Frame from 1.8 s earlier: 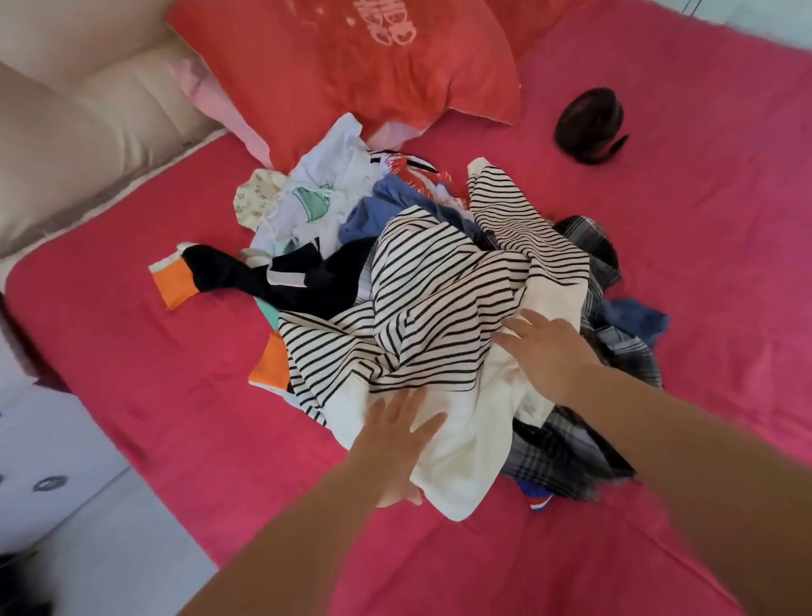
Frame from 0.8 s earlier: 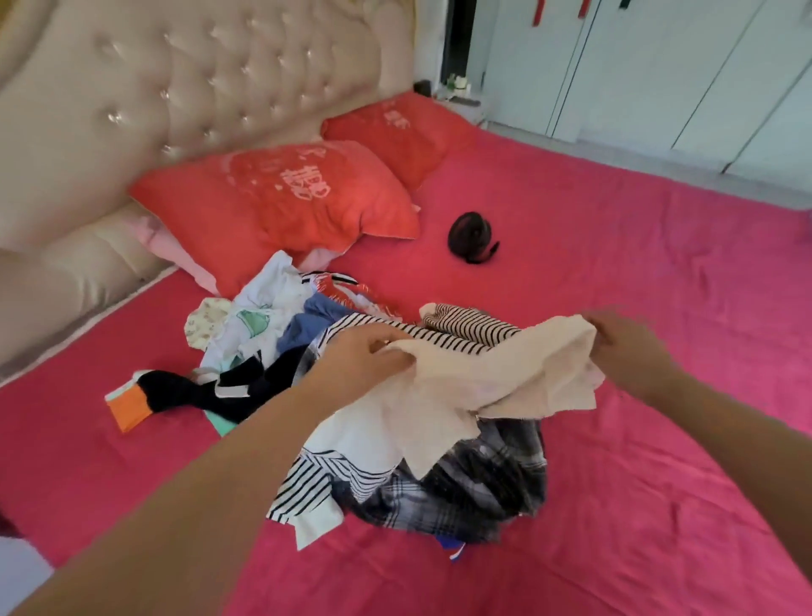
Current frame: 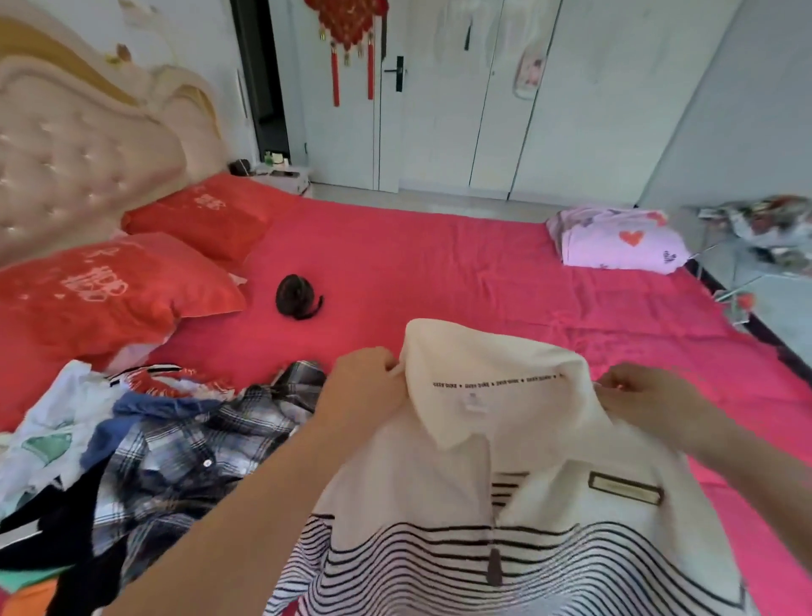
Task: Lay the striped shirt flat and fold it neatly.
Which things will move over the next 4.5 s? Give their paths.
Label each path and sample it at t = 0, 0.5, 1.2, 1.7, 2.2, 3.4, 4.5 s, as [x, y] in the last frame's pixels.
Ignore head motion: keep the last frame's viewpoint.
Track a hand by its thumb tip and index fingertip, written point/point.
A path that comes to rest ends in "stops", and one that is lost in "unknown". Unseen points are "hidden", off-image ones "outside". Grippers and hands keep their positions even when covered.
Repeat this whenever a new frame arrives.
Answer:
black-and-white striped shirt: [507, 540] [493, 604] [471, 615] outside outside outside outside
left hand: [404, 356]/[389, 385] [466, 554]/[452, 508] [457, 597]/[440, 568] [461, 603]/[449, 552] outside outside outside
right hand: [581, 386]/[594, 405] [512, 554]/[518, 521] [489, 585]/[496, 573] [485, 600]/[492, 559] outside outside outside

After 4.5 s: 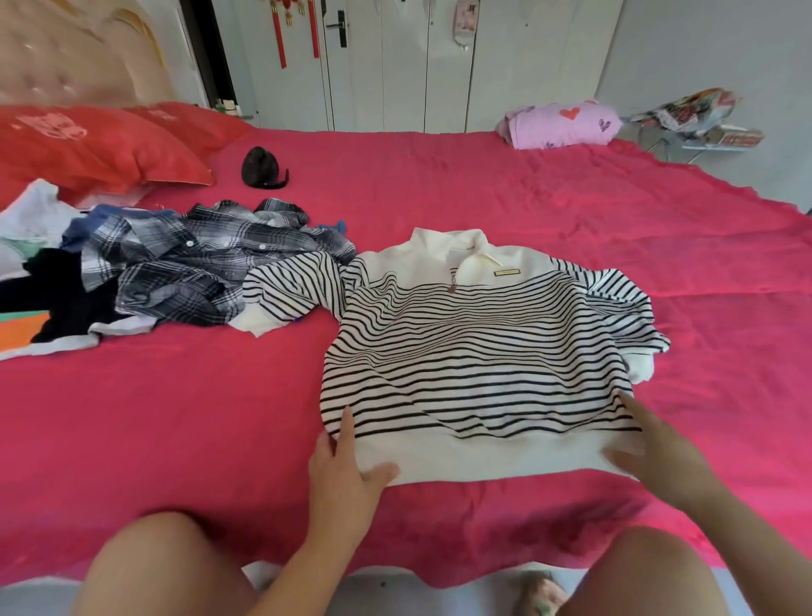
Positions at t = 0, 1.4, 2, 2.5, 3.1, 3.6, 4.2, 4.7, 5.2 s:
black-and-white striped shirt: [472, 362] [481, 373] [478, 366] [475, 358] [464, 337] [460, 352] [461, 351] stops
left hand: [394, 457]/[342, 402] [370, 406]/[358, 366] [483, 385]/[476, 348] [559, 372]/[553, 336] [491, 302]/[505, 309] [482, 349]/[475, 320] [483, 369]/[477, 314] [422, 308]/[390, 304] [444, 340]/[432, 293]
right hand: [604, 454]/[616, 394] [612, 420]/[621, 387] [512, 391]/[515, 360] [625, 345]/[652, 318] [526, 329]/[505, 303] [507, 357]/[507, 332] [503, 327]/[512, 328] [504, 318]/[496, 299] [552, 308]/[535, 300]

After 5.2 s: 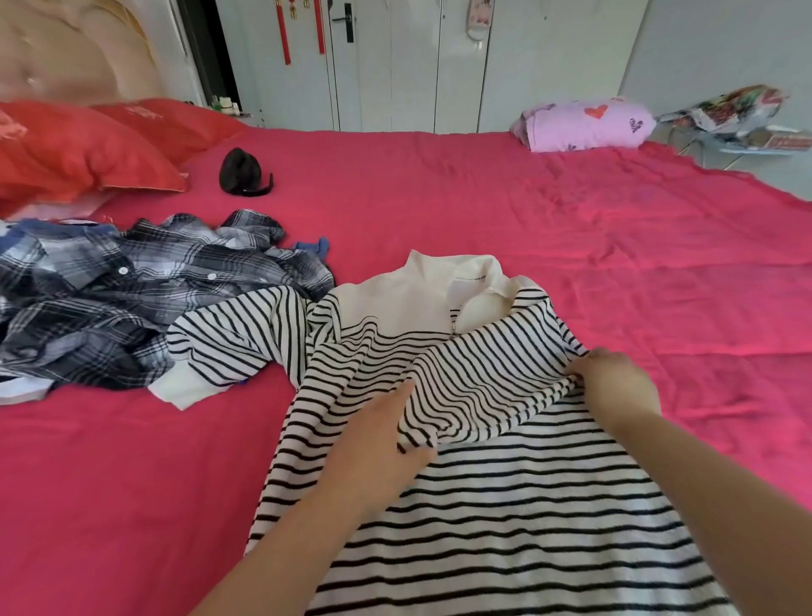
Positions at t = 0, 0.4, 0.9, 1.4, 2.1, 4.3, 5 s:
black-and-white striped shirt: [463, 438] [465, 450] [466, 450] [458, 439] [450, 384] [449, 410] [443, 411]
left hand: [434, 439]/[420, 364] [398, 471]/[433, 398] [427, 420]/[408, 387] [411, 402]/[424, 359] [544, 303]/[527, 274] [215, 296]/[224, 305] [150, 216]/[148, 199]
right hand: [589, 377]/[563, 360] [584, 390]/[552, 359] [521, 390]/[516, 364] [536, 391]/[532, 378] [612, 389]/[582, 352] [331, 413]/[328, 387] [372, 366]/[367, 361]

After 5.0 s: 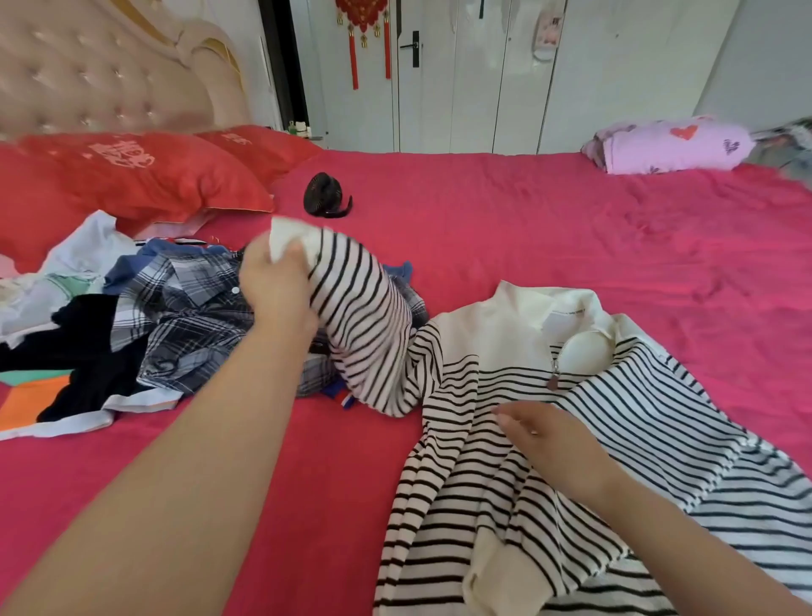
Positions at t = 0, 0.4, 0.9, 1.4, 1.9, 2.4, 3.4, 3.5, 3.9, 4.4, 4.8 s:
black-and-white striped shirt: [571, 464] [632, 515] [627, 524] [611, 511] [589, 497] [570, 490] [566, 444] [565, 436] [556, 422] [575, 428] [629, 613]
left hand: [297, 253]/[294, 235] [710, 284]/[729, 258] [557, 448]/[527, 373] [453, 422]/[462, 379] [458, 412]/[456, 371] [414, 395]/[436, 366] [501, 330]/[490, 313] [492, 315]/[484, 299] [473, 311]/[458, 306] [480, 281]/[480, 278] [448, 516]/[492, 508]
right hand: [495, 409]/[484, 401] [689, 377]/[635, 392] [743, 524]/[698, 467] [710, 521]/[692, 470] [718, 502]/[677, 468] [649, 455]/[638, 458] [651, 349]/[638, 331] [654, 333]/[638, 320] [625, 336]/[633, 334] [690, 328]/[690, 311] outside/[786, 547]

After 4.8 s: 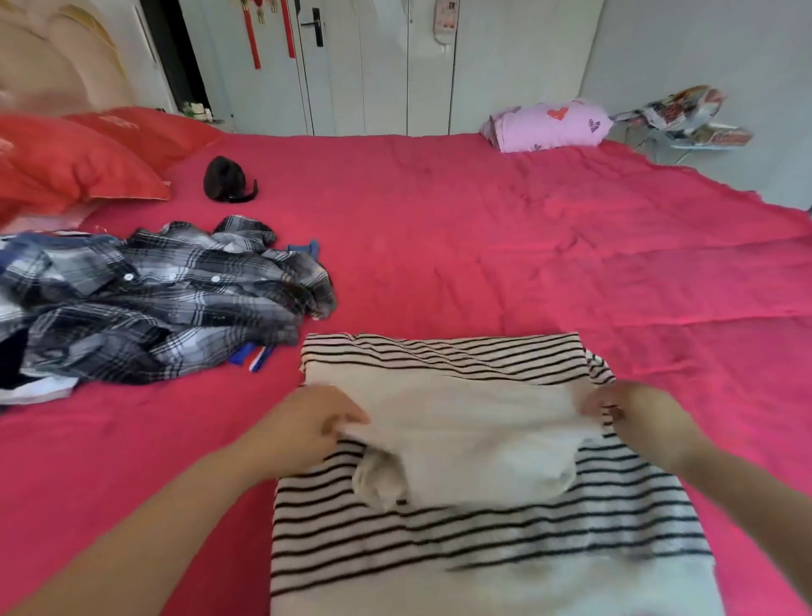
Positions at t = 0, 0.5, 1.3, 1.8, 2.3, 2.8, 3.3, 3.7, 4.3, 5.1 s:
black-and-white striped shirt: [476, 476] [472, 501] [479, 495] [471, 450] [466, 456] [471, 486] [471, 490] [476, 503] [464, 497] [452, 499]
left hand: [333, 430]/[372, 422] [426, 490]/[440, 435] [370, 351]/[367, 355] [333, 326]/[320, 333] [374, 366]/[370, 336] [453, 513]/[453, 418] [453, 487]/[459, 483] [461, 500]/[460, 494] [534, 515]/[502, 427] [658, 500]/[619, 446]
right hand: [629, 426]/[584, 413] [529, 508]/[508, 429] [545, 373]/[536, 356] [564, 334]/[556, 328] [493, 368]/[486, 348] [508, 481]/[482, 408] [540, 479]/[528, 453] [551, 473]/[544, 471] [555, 466]/[562, 419] [590, 393]/[594, 377]

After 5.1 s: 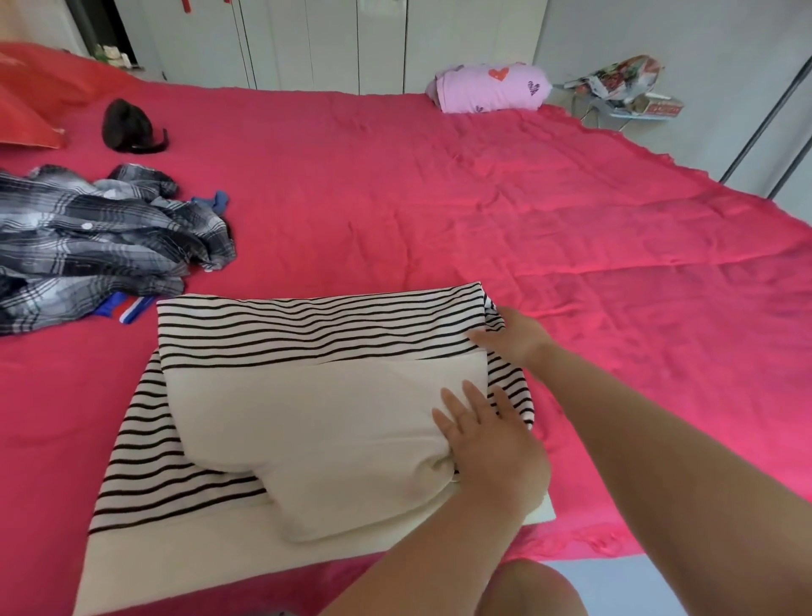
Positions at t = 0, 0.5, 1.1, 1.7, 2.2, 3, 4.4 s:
black-and-white striped shirt: [324, 438] [270, 422] [253, 429] [267, 417] [230, 421] [224, 425] [302, 378]
left hand: [516, 426]/[490, 380] [351, 367]/[361, 281] [240, 430]/[228, 380] [258, 311]/[247, 283] [193, 289]/[196, 240] [236, 324]/[229, 293] [270, 318]/[238, 283]
right hand: [469, 332]/[480, 318] [385, 260]/[392, 200] [252, 358]/[269, 321] [201, 486]/[237, 404] [149, 569]/[129, 429] [224, 351]/[246, 312] [339, 331]/[358, 277]

